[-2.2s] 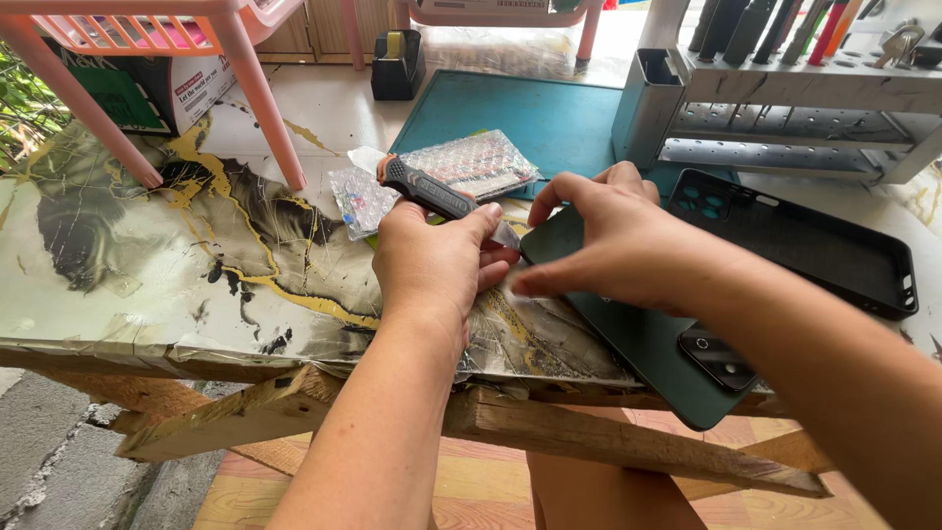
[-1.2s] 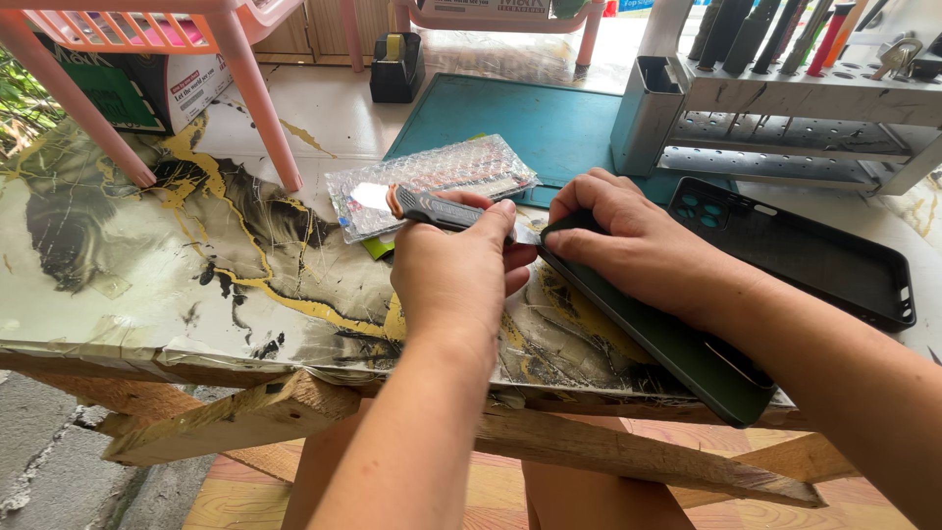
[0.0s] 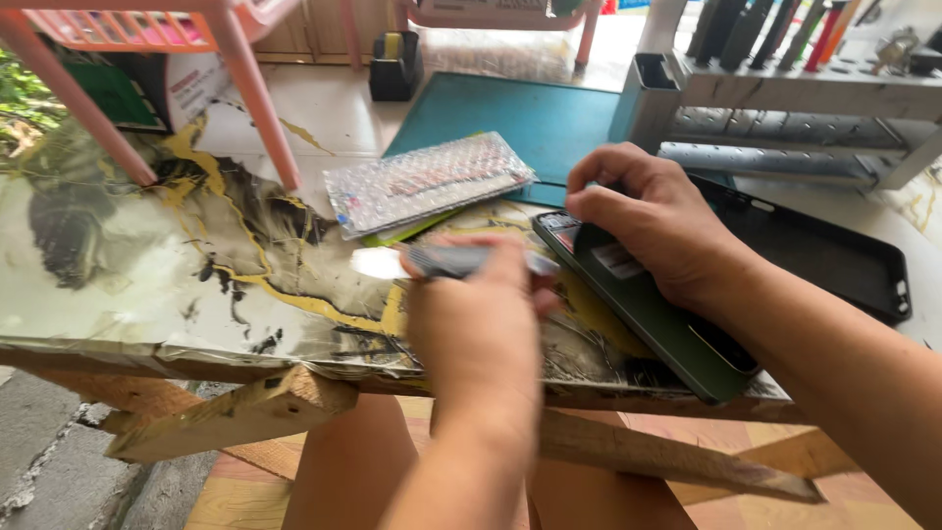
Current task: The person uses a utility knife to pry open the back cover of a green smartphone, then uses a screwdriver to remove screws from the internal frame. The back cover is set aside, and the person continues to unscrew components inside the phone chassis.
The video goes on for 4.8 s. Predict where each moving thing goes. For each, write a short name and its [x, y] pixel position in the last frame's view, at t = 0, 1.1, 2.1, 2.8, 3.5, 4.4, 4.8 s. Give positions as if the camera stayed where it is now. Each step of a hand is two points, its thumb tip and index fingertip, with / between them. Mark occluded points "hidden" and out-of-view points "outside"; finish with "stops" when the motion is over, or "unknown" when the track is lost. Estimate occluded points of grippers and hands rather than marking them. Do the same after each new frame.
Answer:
black and orange pry knife: [453, 262] [550, 311] [415, 205] [456, 156] [491, 134] [409, 148] [385, 188]
green smartphone body: [642, 306] [643, 312] [555, 289] [589, 282] [587, 277] stops
green phone back cover: [651, 302] [669, 318] [555, 289] [589, 285] [587, 280] [579, 281] [582, 274]
left hand: [507, 228]/[500, 244] [621, 302]/[610, 313] [490, 220]/[497, 231] [532, 183]/[526, 186] [571, 192]/[557, 194] [490, 198]/[469, 191] [465, 194]/[454, 196]
right hand: [574, 207]/[577, 201] [608, 163]/[619, 179] [599, 367]/[505, 236] [565, 354]/[572, 217] [565, 346]/[594, 216] [562, 351]/[561, 221] [566, 348]/[571, 222]

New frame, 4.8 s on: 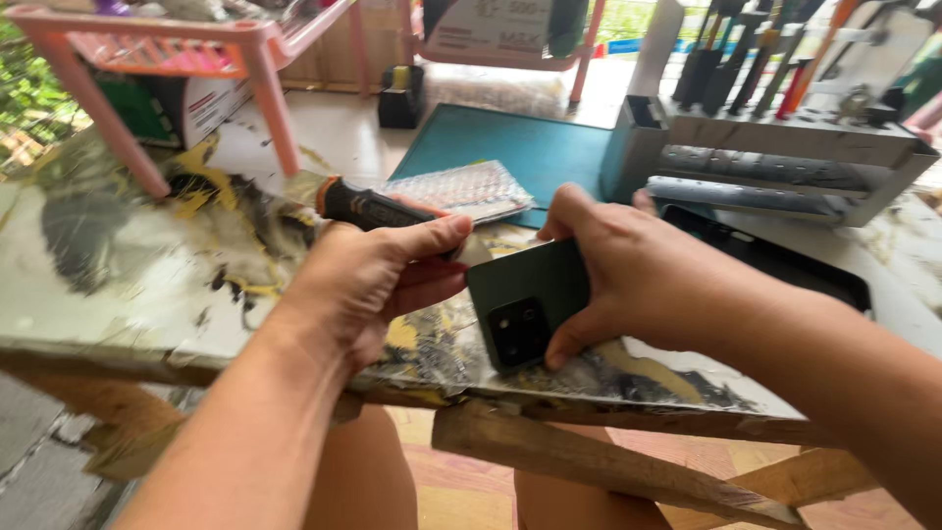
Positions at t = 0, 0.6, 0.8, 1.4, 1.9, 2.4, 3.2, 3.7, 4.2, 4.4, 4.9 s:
black and orange pry knife: [386, 212] [388, 220] [388, 219] [388, 207] [373, 235] [396, 201] [360, 263] [363, 243] [398, 198] [399, 213] [397, 217]
green smartphone body: [567, 294] [574, 309] [572, 307] [559, 304] [552, 309] [545, 310] [549, 304] [558, 310] [593, 279] [597, 280] [596, 271]
green phone back cover: [567, 294] [574, 309] [572, 307] [559, 304] [552, 309] [545, 310] [549, 304] [558, 310] [593, 282] [597, 283] [596, 274]
left hand: [459, 219]/[449, 221] [463, 229]/[455, 234] [465, 229]/[455, 230] [470, 232]/[460, 240] [454, 250]/[442, 253] [460, 244]/[461, 246] [446, 251]/[436, 263] [447, 234]/[445, 237] [479, 203]/[482, 197] [480, 213]/[484, 197] [486, 226]/[483, 207]
right hand: [552, 364]/[557, 246] [512, 386]/[503, 258] [516, 380]/[513, 260] [515, 389]/[490, 267] [522, 388]/[496, 284] [523, 384]/[485, 279] [528, 388]/[484, 283] [521, 376]/[496, 257] [513, 338]/[530, 230] [505, 337]/[531, 234] [475, 304]/[530, 229]

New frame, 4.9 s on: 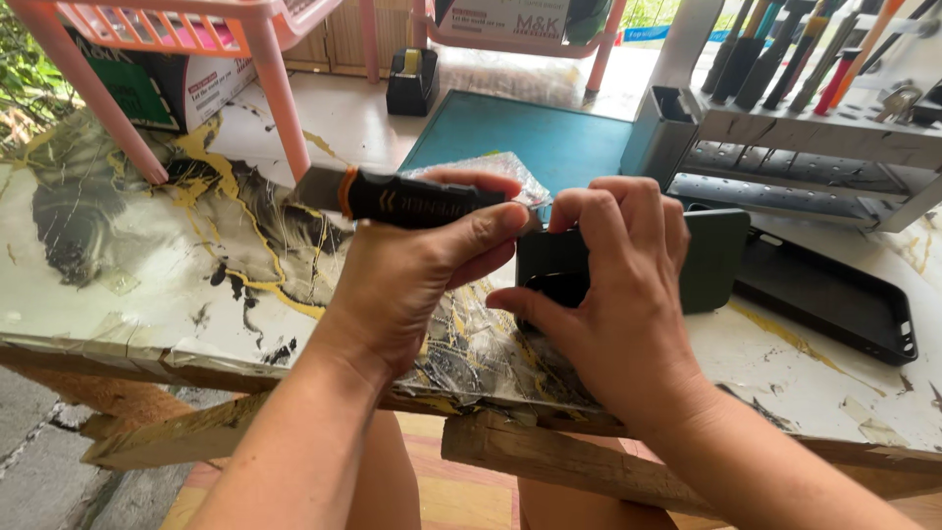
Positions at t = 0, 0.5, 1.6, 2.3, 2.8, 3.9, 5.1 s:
black and orange pry knife: [417, 202] [421, 187] [406, 229] [414, 227] [437, 207] [437, 233] [440, 249]
green smartphone body: [630, 268] [638, 282] [642, 289] [640, 288] [657, 281] stops
green phone back cover: [630, 271] [638, 285] [642, 292] [640, 291] [658, 284] [664, 285] [660, 291]
left hand: [514, 215]/[510, 194] [518, 207]/[517, 188] [500, 223]/[499, 218] [517, 233]/[513, 221] [528, 212]/[525, 196] [530, 238]/[530, 230] [524, 253]/[522, 247]
right hand: [495, 298]/[560, 220] [485, 331]/[562, 231] [484, 328]/[566, 245] [519, 377]/[555, 228] [528, 332]/[575, 224] [517, 333]/[579, 248] [533, 352]/[564, 250]

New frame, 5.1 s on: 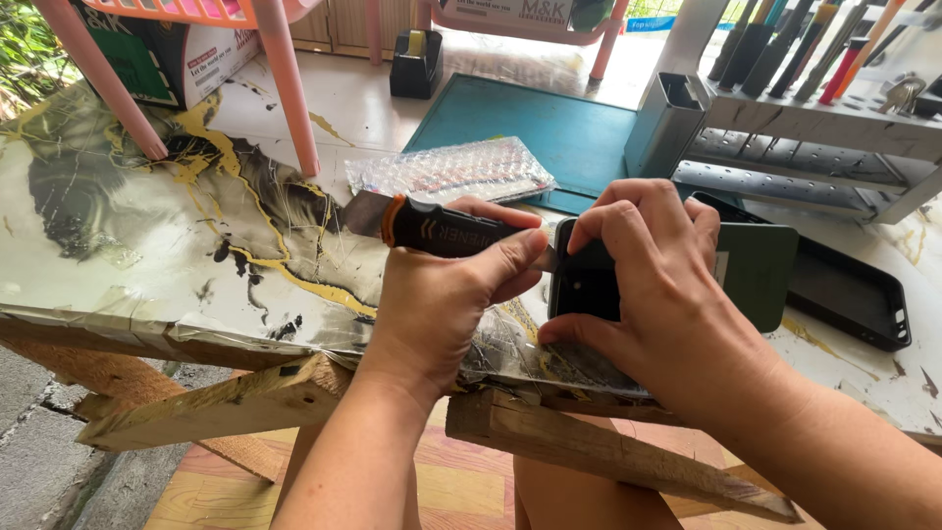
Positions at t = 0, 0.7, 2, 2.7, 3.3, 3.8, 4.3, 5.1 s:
black and orange pry knife: [450, 233] [473, 242] [479, 227] [471, 217] [493, 216] [491, 213] [489, 220] [495, 225]
green smartphone body: [671, 275] [692, 273] [685, 265] [688, 273] [694, 269] [685, 265] stops
green phone back cover: [671, 278] [692, 276] [685, 268] [688, 276] [695, 272] [685, 268] [697, 269] [696, 272]
left hand: [536, 238]/[533, 232] [554, 260]/[549, 255] [561, 242]/[556, 231] [561, 226]/[557, 216] [584, 246]/[575, 232] [576, 238]/[568, 225] [575, 242]/[569, 232] [574, 260]/[573, 241]
right hand: [541, 338]/[575, 236] [553, 320]/[609, 237] [552, 312]/[612, 240] [551, 316]/[608, 236] [554, 310]/[614, 238] [573, 315]/[612, 242] [608, 310]/[603, 239] [604, 314]/[602, 265]

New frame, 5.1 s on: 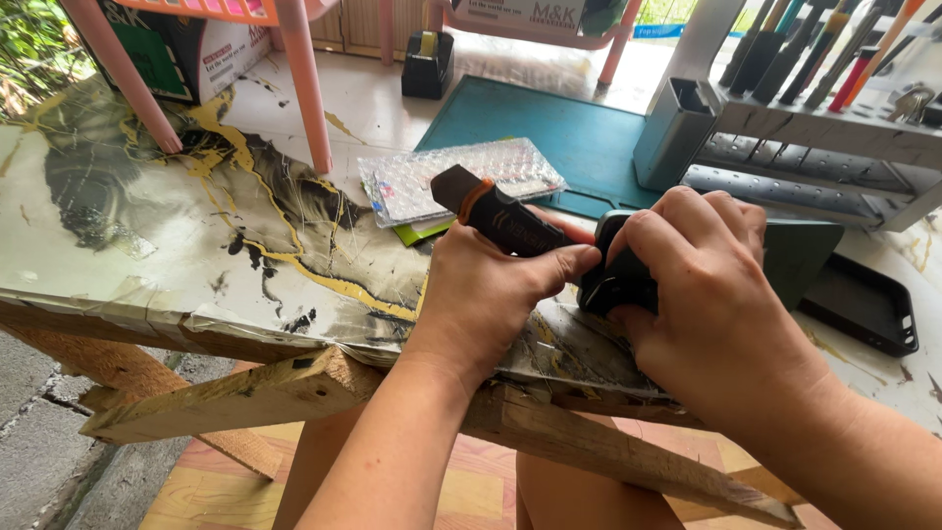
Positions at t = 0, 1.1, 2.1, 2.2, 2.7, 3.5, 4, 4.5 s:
black and orange pry knife: [509, 222] [538, 208] [514, 200] [513, 200] [512, 201] [503, 195] [519, 215] hidden
green smartphone body: [706, 262] [715, 243] [673, 239] [670, 239] [669, 246] [662, 239] [743, 311] [704, 352]
green phone back cover: [712, 272] [714, 300] [754, 315] [752, 315] [738, 334] [710, 285] [689, 331] [658, 364]
left hand: [588, 259]/[588, 239] [611, 251]/[603, 235] [588, 233]/[578, 233] [586, 230]/[575, 231] [583, 232]/[573, 231] [569, 199]/[561, 231] [505, 257]/[482, 249] [678, 207]/[604, 224]
right hand: [617, 314]/[617, 264] [638, 313]/[650, 307] [648, 353]/[665, 356] [647, 355]/[662, 351] [631, 344]/[649, 350] [678, 264]/[680, 223] [699, 288]/[672, 282] [660, 310]/[645, 305]

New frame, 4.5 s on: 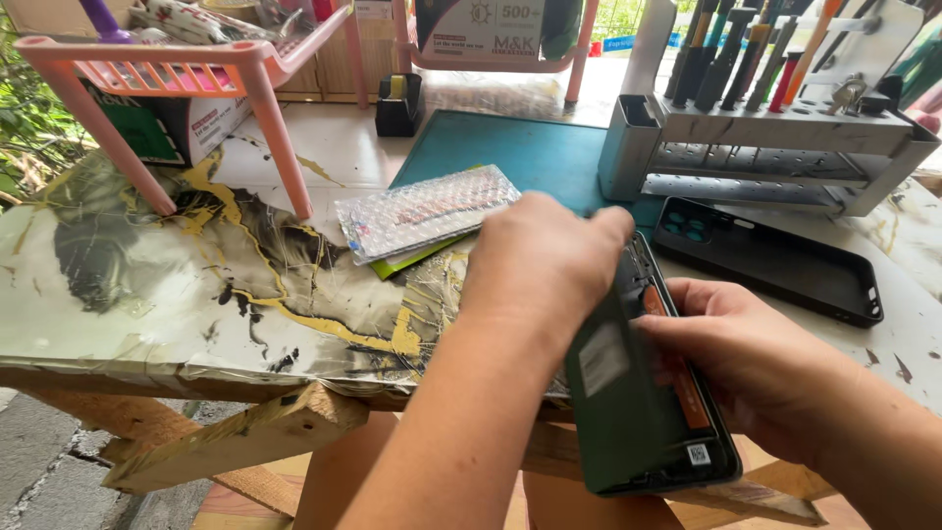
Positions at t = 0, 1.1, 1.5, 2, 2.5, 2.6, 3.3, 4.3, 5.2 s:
green smartphone body: [670, 361] [660, 392] [671, 375] [661, 371] [636, 355] [628, 363] [635, 346] [598, 340] [598, 340]
green phone back cover: [621, 375] [546, 390] [555, 356] [546, 363] [462, 327] [447, 294] [415, 294] stops
gray precision screwdriver: hidden hidden hidden hidden hidden hidden hidden [646, 246] [535, 270]
left hand: [623, 230]/[567, 249] [549, 263]/[533, 253] [543, 263]/[471, 242] [536, 331]/[436, 245] [452, 295]/[380, 202] [438, 276]/[384, 166] [673, 404]/[572, 269] [582, 240]/[592, 225] [546, 235]/[513, 161]
right hand: [624, 324]/[615, 320] [639, 242]/[621, 264] [655, 242]/[646, 262] [646, 239]/[638, 259] [653, 236]/[651, 253] [663, 242]/[662, 247] [716, 171]/[738, 172] [670, 232]/[633, 255] [580, 314]/[555, 270]

